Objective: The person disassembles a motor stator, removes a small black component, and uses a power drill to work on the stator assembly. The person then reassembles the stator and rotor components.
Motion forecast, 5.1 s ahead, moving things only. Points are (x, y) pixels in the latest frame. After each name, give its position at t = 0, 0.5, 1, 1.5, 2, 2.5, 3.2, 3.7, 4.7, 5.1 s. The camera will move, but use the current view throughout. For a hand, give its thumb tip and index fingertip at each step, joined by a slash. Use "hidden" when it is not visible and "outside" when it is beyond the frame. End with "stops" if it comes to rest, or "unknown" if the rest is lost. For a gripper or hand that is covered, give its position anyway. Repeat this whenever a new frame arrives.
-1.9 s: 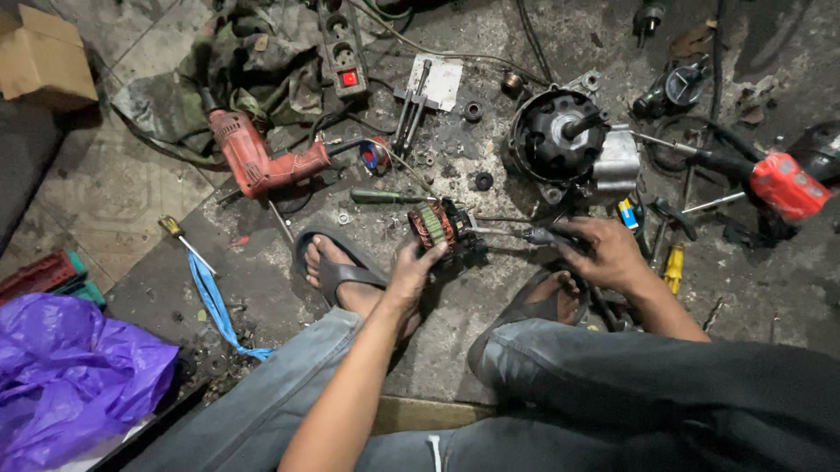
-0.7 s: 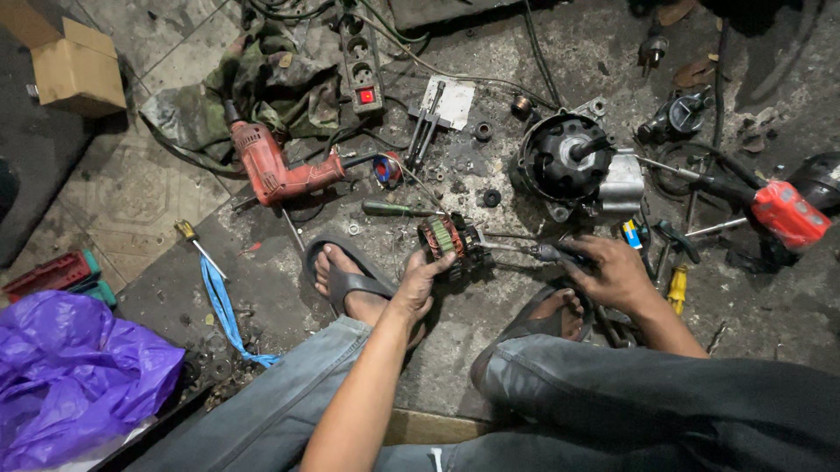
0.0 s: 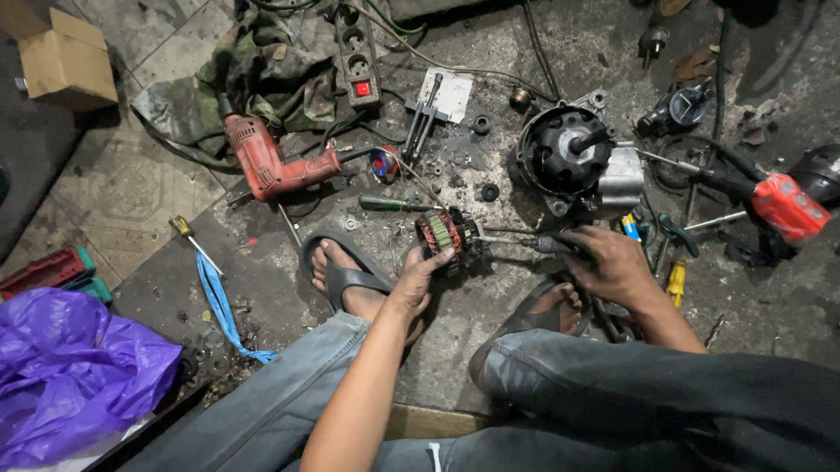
right hand: (571, 265)/(565, 233) (564, 266)/(565, 243) (564, 253)/(561, 230) (563, 257)/(561, 230) (565, 266)/(562, 239) (564, 281)/(568, 252) (567, 274)/(564, 250) (563, 267)/(564, 244) (563, 275)/(561, 245) (564, 268)/(560, 241)

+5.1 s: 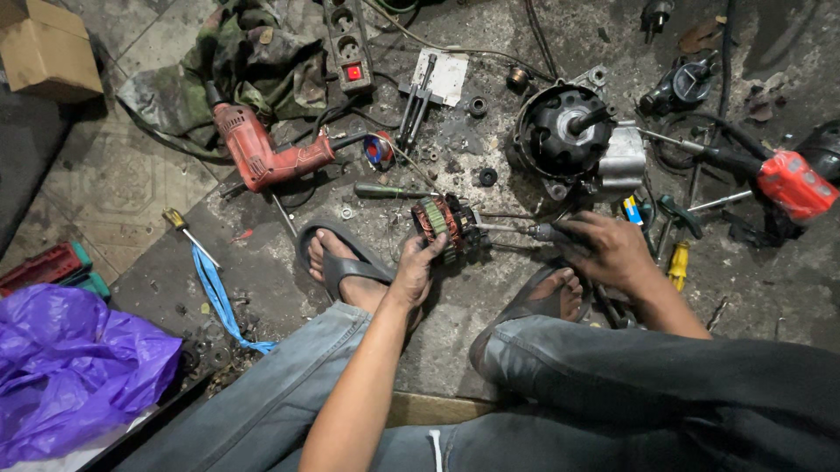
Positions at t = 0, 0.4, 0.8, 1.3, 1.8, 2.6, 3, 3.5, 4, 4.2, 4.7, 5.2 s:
left hand: (444, 236)/(450, 232) (443, 236)/(450, 233) (443, 237)/(450, 234) (443, 237)/(451, 235) (443, 237)/(450, 233) (444, 237)/(451, 234) (444, 238)/(448, 232) (446, 237)/(450, 230) (429, 226)/(435, 228) (439, 224)/(451, 217) (454, 203)/(457, 213) (456, 204)/(456, 212)

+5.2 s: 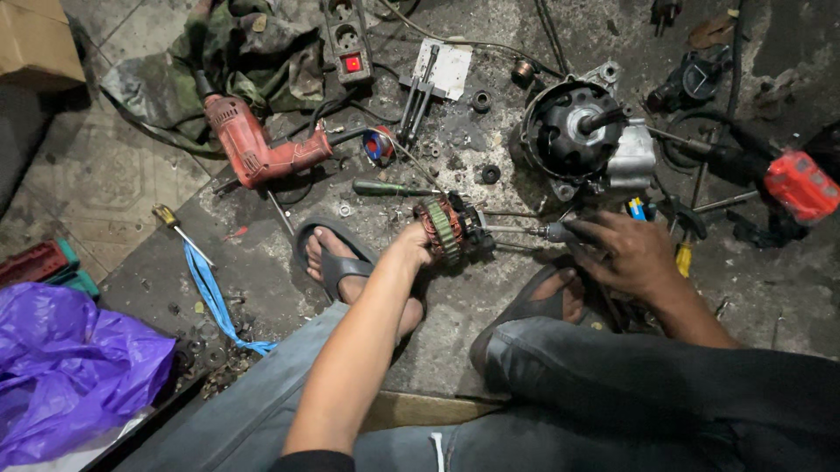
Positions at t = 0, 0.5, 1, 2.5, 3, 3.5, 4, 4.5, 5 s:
left hand: (457, 201)/(456, 209) (454, 202)/(456, 213) (458, 208)/(456, 214) (461, 208)/(457, 215) (450, 205)/(453, 210) (459, 215)/(458, 217) (460, 216)/(462, 219) (458, 213)/(459, 216) (462, 223)/(462, 222)
right hand: (575, 257)/(573, 219) (573, 255)/(578, 223) (574, 239)/(568, 209) (573, 244)/(566, 217) (573, 243)/(566, 211) (577, 239)/(568, 211) (575, 243)/(569, 218) stops

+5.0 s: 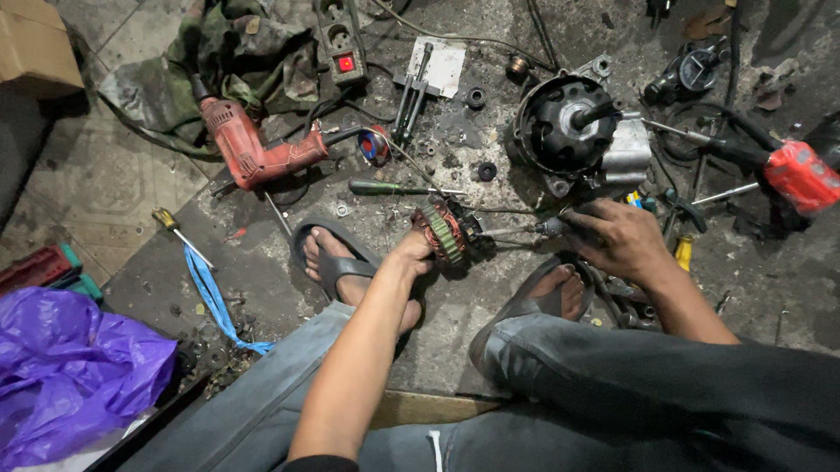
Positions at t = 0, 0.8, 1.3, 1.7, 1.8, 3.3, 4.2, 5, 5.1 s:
left hand: (460, 220)/(460, 220) (452, 208)/(456, 209) (448, 204)/(453, 207) (454, 204)/(453, 209) (455, 206)/(457, 212) (449, 216)/(454, 226) (454, 208)/(454, 212) stops

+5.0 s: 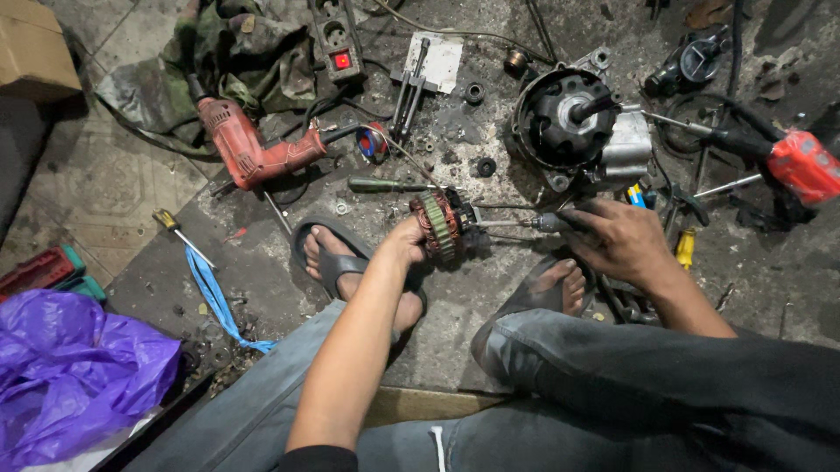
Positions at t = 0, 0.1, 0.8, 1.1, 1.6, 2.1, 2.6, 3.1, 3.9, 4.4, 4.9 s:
dark-handled soldering iron: (547, 222) (546, 223) (544, 239) (542, 239) (540, 243) (540, 243) (546, 236) stops
right hand: (570, 241)/(564, 211) (568, 244)/(565, 218) (559, 264)/(562, 234) (554, 262)/(561, 237) (548, 267)/(555, 244) (551, 270)/(559, 246) (560, 263)/(564, 232) (562, 261)/(567, 230) stops

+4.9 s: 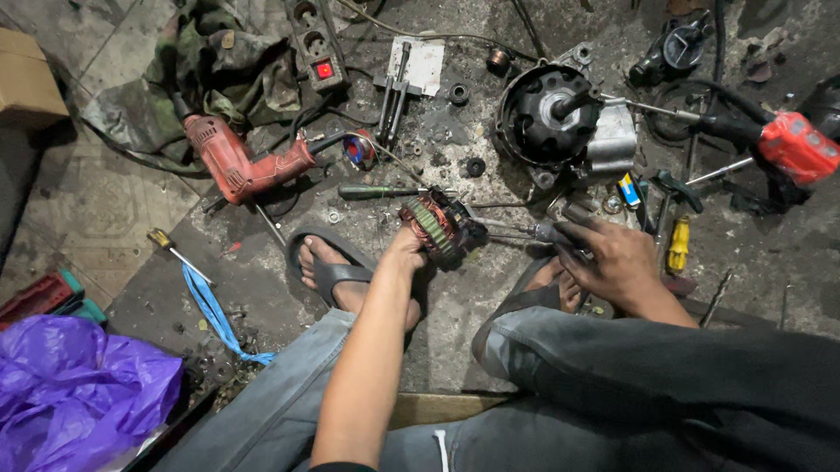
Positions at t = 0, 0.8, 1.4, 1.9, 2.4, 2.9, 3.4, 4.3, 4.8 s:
dark-handled soldering iron: (545, 232) (536, 214) (538, 211) (536, 211) (536, 212) (538, 212) (538, 212) (535, 218) (537, 222)
right hand: (563, 257)/(565, 227) (559, 234)/(551, 204) (560, 228)/(553, 201) (559, 230)/(551, 201) (561, 230)/(554, 201) (562, 232)/(554, 204) (560, 235)/(555, 204) (565, 239)/(552, 209) (564, 241)/(553, 215)

